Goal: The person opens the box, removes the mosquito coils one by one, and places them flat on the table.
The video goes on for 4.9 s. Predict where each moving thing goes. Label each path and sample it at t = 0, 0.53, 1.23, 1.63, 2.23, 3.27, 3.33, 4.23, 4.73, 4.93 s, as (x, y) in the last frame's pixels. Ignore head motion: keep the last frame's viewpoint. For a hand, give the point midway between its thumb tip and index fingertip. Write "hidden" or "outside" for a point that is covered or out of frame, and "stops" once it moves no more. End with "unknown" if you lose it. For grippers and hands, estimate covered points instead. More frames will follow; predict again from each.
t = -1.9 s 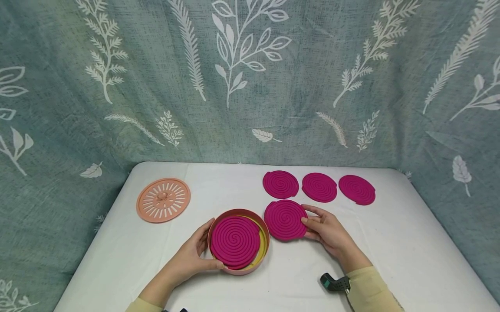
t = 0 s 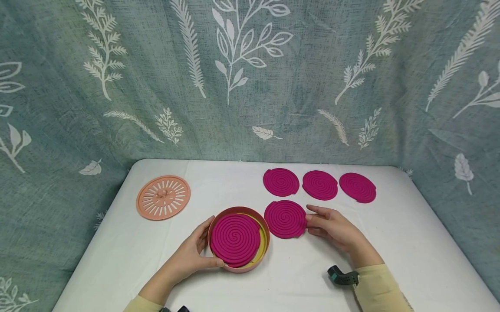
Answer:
right hand: (310, 210) (313, 210) (314, 209) (315, 207) (305, 202) (274, 206) (271, 207) (246, 212) stops

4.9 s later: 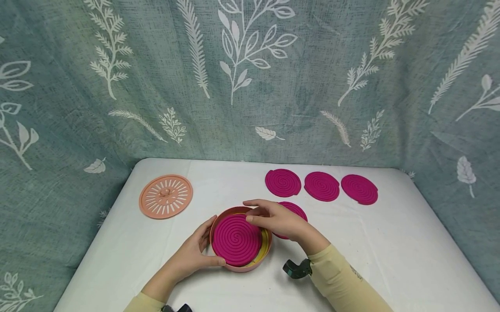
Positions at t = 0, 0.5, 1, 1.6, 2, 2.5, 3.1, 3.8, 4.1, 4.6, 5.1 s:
magenta mosquito coil: (237, 239) (236, 239) (236, 240) (237, 240) (238, 240) (238, 241) (240, 237) (244, 230) (249, 226) (266, 219) (288, 216)
right hand: (251, 210) (253, 208) (254, 211) (253, 216) (252, 219) (254, 222) (258, 218) (264, 213) (269, 210) (287, 206) (309, 205)

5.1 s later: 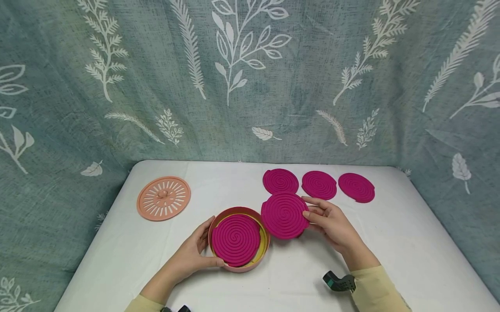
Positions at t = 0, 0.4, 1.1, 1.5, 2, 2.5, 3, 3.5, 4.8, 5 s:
magenta mosquito coil: (285, 216) (300, 214) (319, 216) (324, 217) (329, 216) stops
right hand: (306, 204) (322, 205) (340, 208) (345, 208) (349, 210) (349, 211) (349, 212) (354, 212) (360, 214) (360, 214)

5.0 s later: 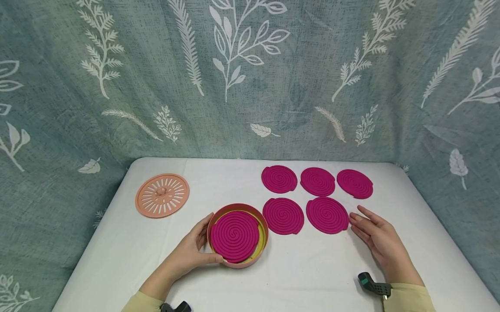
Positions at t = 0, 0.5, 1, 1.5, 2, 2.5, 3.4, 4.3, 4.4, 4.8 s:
right hand: (358, 210) (361, 210) (356, 207) (340, 199) (321, 196) (304, 195) (271, 203) (244, 213) stops

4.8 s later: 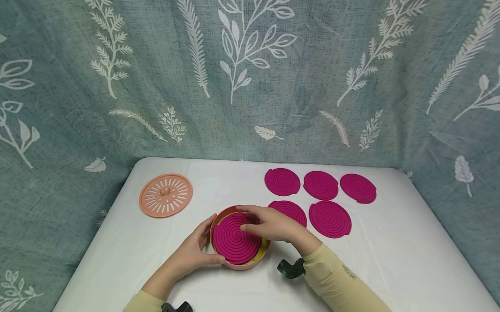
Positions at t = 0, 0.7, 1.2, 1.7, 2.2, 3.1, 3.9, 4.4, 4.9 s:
magenta mosquito coil: (237, 238) (236, 239) (238, 239) (239, 239) (241, 239) (243, 232) (274, 218) (302, 216) (326, 214)
right hand: (244, 216) (249, 212) (251, 216) (253, 220) (255, 221) (263, 214) (295, 205) (323, 206) (348, 207)

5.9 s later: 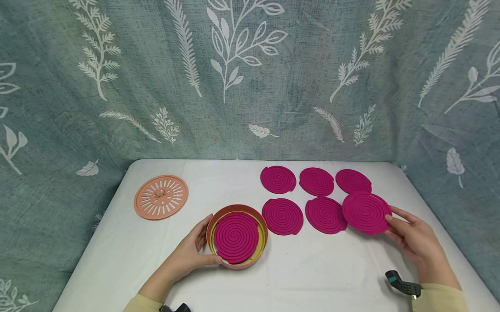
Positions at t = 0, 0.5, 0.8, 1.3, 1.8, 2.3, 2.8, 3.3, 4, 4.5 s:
right hand: (387, 210) (394, 213) (392, 214) (390, 215) (391, 215) (397, 216) (400, 215) (402, 209) (388, 197) (367, 194)

